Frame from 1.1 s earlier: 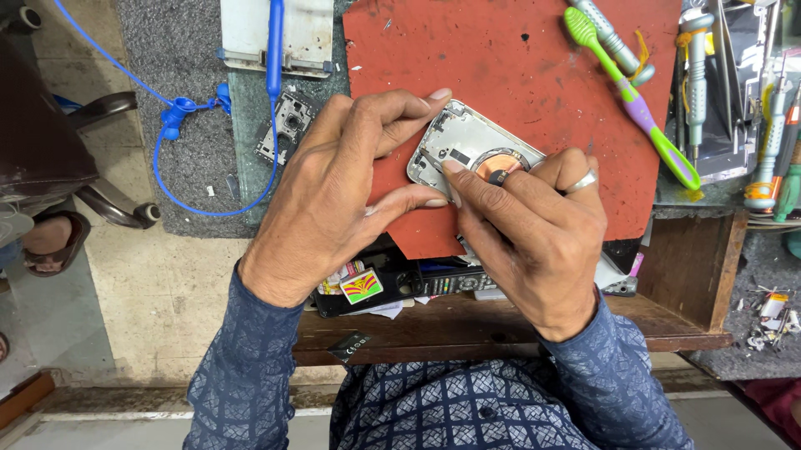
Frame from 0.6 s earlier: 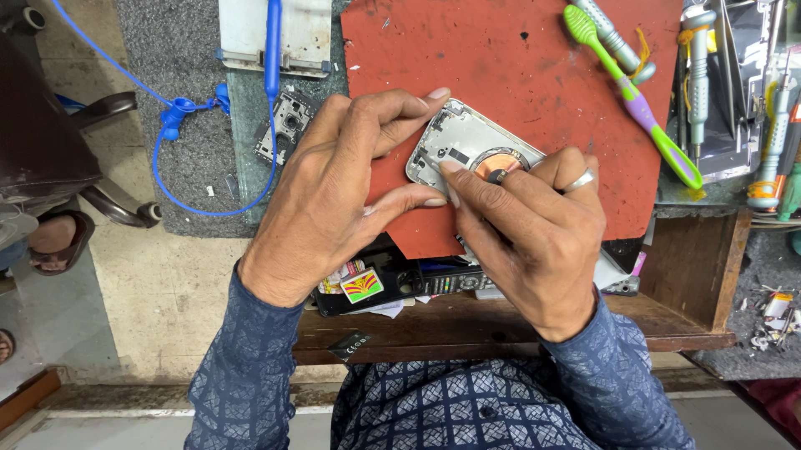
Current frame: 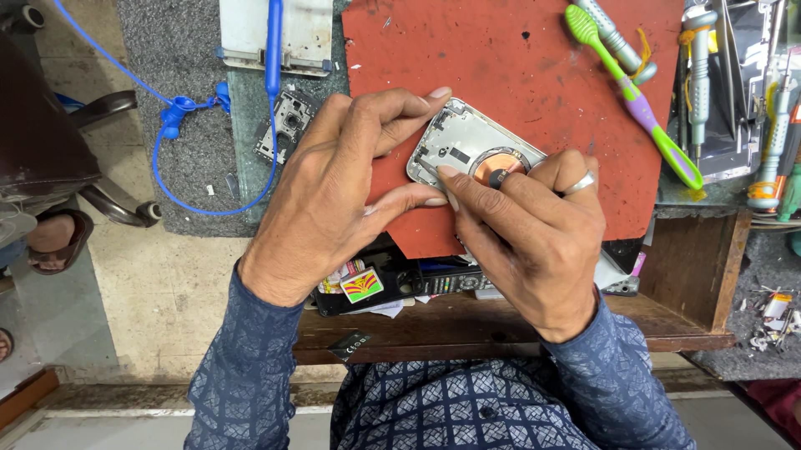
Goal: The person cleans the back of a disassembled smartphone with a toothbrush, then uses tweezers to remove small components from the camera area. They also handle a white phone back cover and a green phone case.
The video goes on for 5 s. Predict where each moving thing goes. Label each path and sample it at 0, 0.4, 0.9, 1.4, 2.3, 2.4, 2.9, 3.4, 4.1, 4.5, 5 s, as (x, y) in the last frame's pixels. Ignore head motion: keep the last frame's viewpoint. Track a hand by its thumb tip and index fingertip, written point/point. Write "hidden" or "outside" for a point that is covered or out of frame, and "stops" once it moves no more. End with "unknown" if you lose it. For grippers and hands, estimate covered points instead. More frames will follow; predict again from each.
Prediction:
right hand: (458, 199)/(452, 167) (455, 201)/(449, 170) (458, 206)/(452, 175) (456, 203)/(450, 173) (456, 206)/(449, 176) (455, 209)/(450, 177) (455, 209)/(450, 177) (459, 209)/(451, 178) (459, 212)/(450, 179) (461, 214)/(451, 179) (463, 218)/(450, 183)

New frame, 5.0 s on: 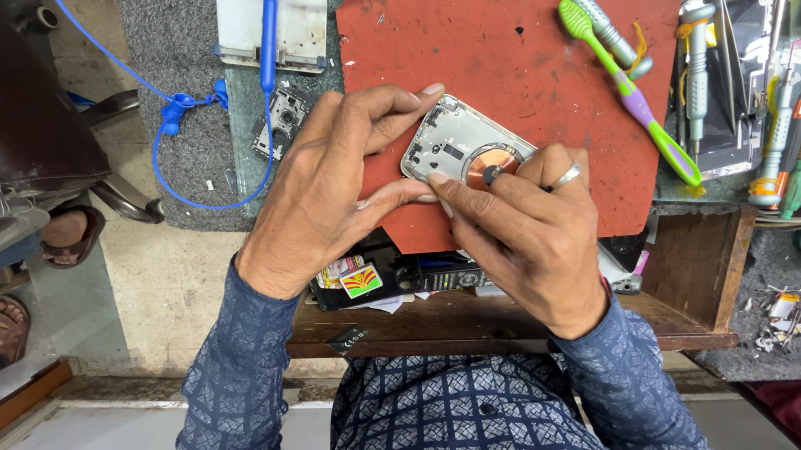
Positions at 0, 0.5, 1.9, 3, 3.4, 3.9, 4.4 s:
thin metal scraping tool: (424, 176) (429, 167) (566, 125) (467, 136) stops
left hand: (428, 192)/(404, 96) (430, 195)/(405, 93) (411, 202)/(369, 102) (471, 222)/(432, 91) (466, 222)/(462, 127) stops
right hand: (454, 213)/(439, 178) (455, 198)/(445, 163) (561, 147)/(581, 109) (489, 180)/(487, 133) (486, 176)/(487, 134) (486, 176)/(487, 137) (475, 178)/(481, 134)

